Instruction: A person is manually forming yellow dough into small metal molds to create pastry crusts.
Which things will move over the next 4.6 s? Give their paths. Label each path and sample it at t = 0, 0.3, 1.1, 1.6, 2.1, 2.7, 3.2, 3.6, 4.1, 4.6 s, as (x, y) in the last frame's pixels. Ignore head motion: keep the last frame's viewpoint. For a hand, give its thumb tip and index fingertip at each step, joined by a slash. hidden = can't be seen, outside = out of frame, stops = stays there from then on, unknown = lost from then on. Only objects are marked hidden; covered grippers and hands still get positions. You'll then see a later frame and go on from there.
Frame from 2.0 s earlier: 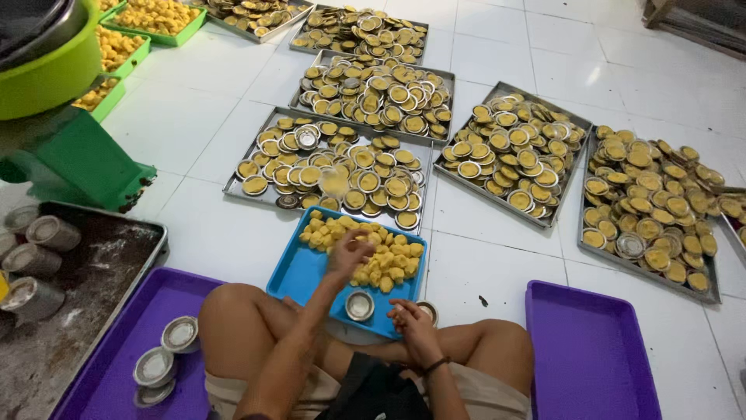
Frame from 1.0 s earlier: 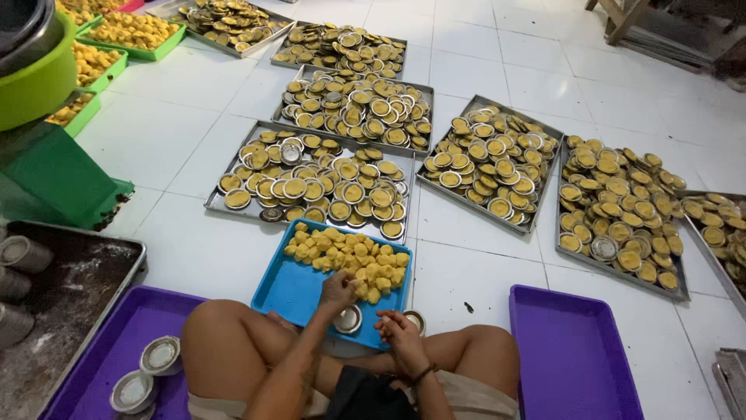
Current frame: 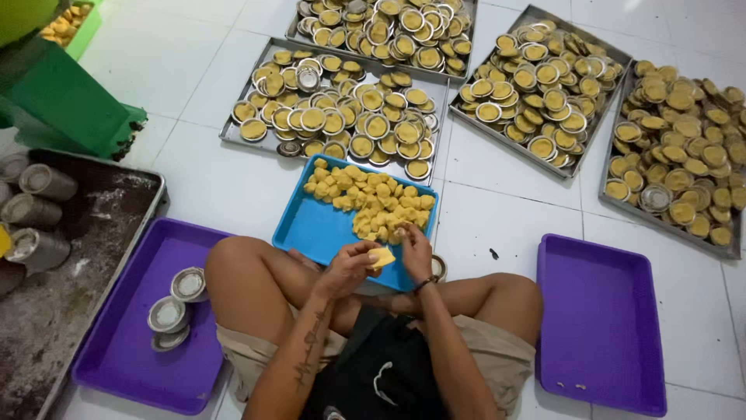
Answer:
small metal mold: hidden hidden (374, 257) (397, 266) (382, 267) (391, 269) (377, 177) hidden hidden hidden
yellow dough piece: (380, 257) (383, 259) (380, 255) (395, 262) (384, 267) (391, 266) (377, 177) hidden hidden hidden
yellow dough piece: hidden hidden hidden hidden hidden hidden (402, 240) (405, 256) (411, 253) (391, 259)
left hand: (379, 255)/(383, 248) (394, 267)/(390, 248) (379, 258)/(375, 259) (397, 269)/(388, 250) (383, 249)/(380, 251) (392, 267)/(390, 267) (360, 223)/(362, 213) (387, 250)/(382, 241) (374, 233)/(364, 228) (394, 268)/(393, 257)
right hand: (401, 227)/(398, 224) (391, 250)/(384, 242) (412, 255)/(407, 262) (401, 255)/(396, 261) (392, 259)/(384, 268) (401, 253)/(406, 267) (413, 256)/(405, 245) (406, 256)/(406, 246) (415, 253)/(412, 249) (392, 256)/(391, 267)

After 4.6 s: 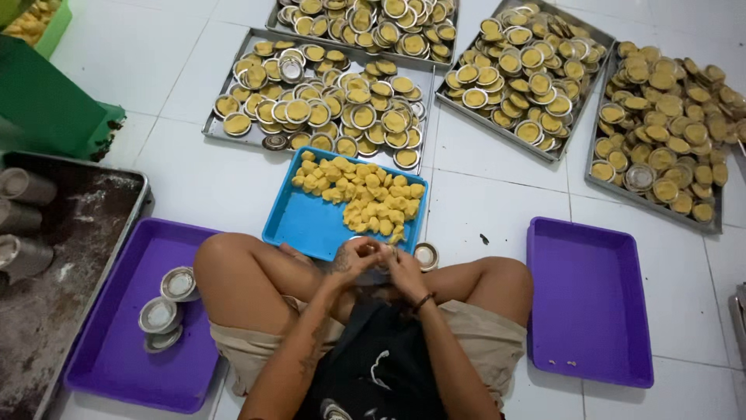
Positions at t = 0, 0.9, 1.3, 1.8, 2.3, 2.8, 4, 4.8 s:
small metal mold: hidden hidden hidden (364, 251) hidden hidden (383, 247) hidden
yellow dough piece: (382, 249) (369, 235) (374, 244) hidden hidden hidden hidden hidden
left hand: (385, 257)/(384, 247) (365, 232)/(363, 238) (365, 241)/(366, 240) (363, 226)/(365, 223) (381, 240)/(379, 228) (375, 244)/(374, 237) (380, 245)/(381, 248) (374, 244)/(375, 244)
right hand: (383, 246)/(382, 257) (399, 242)/(392, 242) (394, 239)/(394, 238) (394, 240)/(392, 248) (397, 238)/(389, 242) (382, 245)/(383, 246) (386, 249)/(383, 253) (396, 237)/(395, 236)

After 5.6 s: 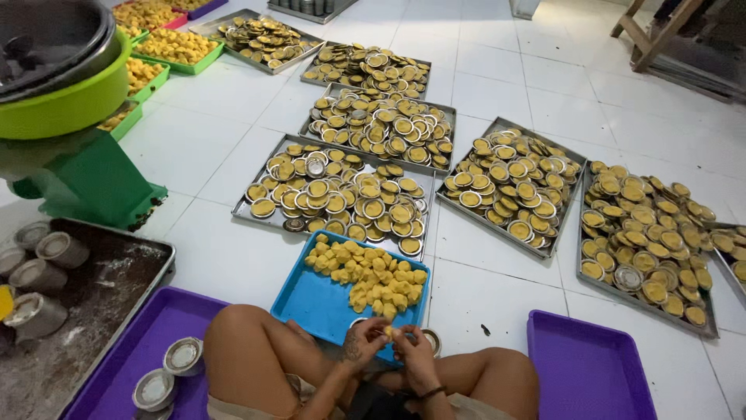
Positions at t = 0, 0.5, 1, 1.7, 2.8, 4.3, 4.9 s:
small metal mold: (359, 327) (359, 327) (359, 327) (359, 327) (359, 327) (383, 319) (389, 331)
left hand: (387, 336)/(390, 321) (385, 325)/(382, 321) (389, 329)/(386, 330) (385, 331)/(381, 329) (376, 317)/(375, 316) (387, 319)/(387, 319) (392, 324)/(392, 332)
right hand: (393, 329)/(399, 334) (397, 327)/(388, 327) (394, 329)/(389, 328) (394, 328)/(394, 334) (391, 322)/(385, 328) (390, 314)/(380, 326) (394, 322)/(393, 339)

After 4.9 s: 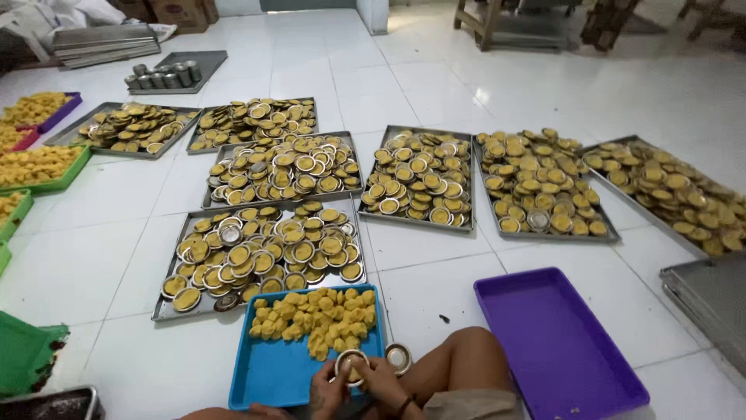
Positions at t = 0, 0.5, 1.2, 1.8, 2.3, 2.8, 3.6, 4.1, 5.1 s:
small metal mold: hidden hidden (326, 378) (326, 378) (326, 378) hidden hidden hidden (353, 383)
yellow dough piece: hidden hidden hidden hidden hidden hidden (336, 356) (342, 363) (357, 379)
left hand: (349, 361)/(353, 368) (342, 362)/(348, 369) (352, 364)/(355, 372) (342, 358)/(349, 373) (347, 361)/(351, 370) (335, 362)/(339, 376) (336, 356)/(334, 349) (355, 367)/(354, 366) (347, 364)/(344, 384)
right hand: (352, 357)/(357, 374) (350, 366)/(349, 373) (358, 356)/(356, 368) (359, 353)/(351, 361) (354, 360)/(357, 372) (365, 361)/(364, 352) (358, 353)/(356, 339) (350, 364)/(347, 365) (352, 375)/(357, 376)

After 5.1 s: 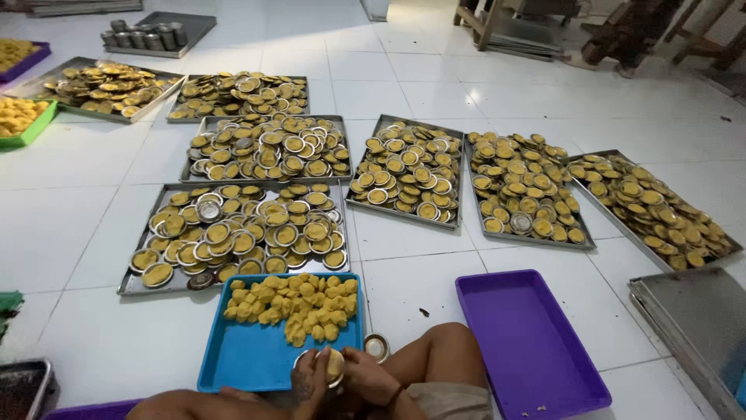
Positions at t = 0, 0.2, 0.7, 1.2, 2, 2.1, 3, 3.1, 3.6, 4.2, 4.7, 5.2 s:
small metal mold: (331, 367) (331, 362) (335, 363) (310, 342) (325, 347) (325, 345) (315, 255) (308, 232) hidden hidden hidden hidden
small metal mold: (375, 348) (375, 348) (375, 348) (375, 348) (375, 348) (375, 348) (378, 343) (377, 342) (331, 355) stops
yellow dough piece: (335, 364) (332, 361) (338, 360) (310, 342) (325, 347) (325, 345) (315, 255) (308, 232) hidden hidden hidden hidden
yellow dough piece: hidden hidden hidden hidden hidden hidden hidden hidden hidden (291, 321) (324, 334) (329, 346)
left hand: (326, 349)/(321, 368) (326, 350)/(328, 352) (328, 346)/(326, 364) (304, 340)/(307, 344) (320, 344)/(322, 350) (322, 345)/(323, 350) (318, 334)/(310, 313) (322, 341)/(321, 343) (311, 364)/(311, 350) (305, 326)/(284, 308) (331, 344)/(318, 327) (330, 347)/(324, 338)
right hand: (331, 360)/(336, 361) (332, 349)/(342, 353) (342, 342)/(333, 357) (343, 338)/(330, 345) (332, 356)/(330, 353) (334, 353)/(332, 350) (365, 354)/(364, 334) (368, 351)/(369, 331) (329, 372)/(321, 340) (328, 375)/(332, 336) (336, 342)/(341, 323) (332, 349)/(334, 340)

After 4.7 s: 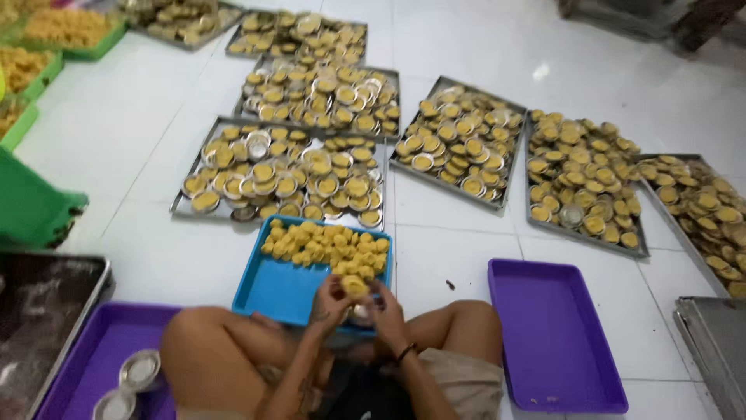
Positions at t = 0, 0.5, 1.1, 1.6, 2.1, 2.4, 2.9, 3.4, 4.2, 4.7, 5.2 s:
small metal mold: hidden hidden hidden (335, 303) (363, 307) (350, 309) (360, 302) (348, 272) hidden hidden hidden
yellow dough piece: (354, 286) (358, 298) (338, 310) (335, 296) (364, 308) (353, 311) (358, 301) (349, 272) hidden hidden hidden
yellow dough piece: hidden hidden (392, 293) (380, 324) (373, 331) (365, 339) (375, 317) (384, 299) (408, 297) (364, 309) (364, 310)
left hand: (361, 296)/(350, 278) (360, 299)/(355, 289) (346, 310)/(346, 309) (338, 302)/(330, 297) (362, 301)/(355, 303) (360, 297)/(356, 299) (368, 310)/(364, 308) (355, 287)/(350, 271) (345, 287)/(344, 271) (366, 312)/(362, 305) (359, 309)/(360, 302)
right hand: (366, 296)/(372, 279) (361, 301)/(364, 293) (385, 296)/(388, 284) (377, 292)/(370, 296) (370, 292)/(364, 313) (350, 317)/(346, 302) (364, 296)/(363, 301) (386, 293)/(387, 289) (415, 284)/(408, 290) (369, 294)/(366, 304) (363, 299)/(362, 308)

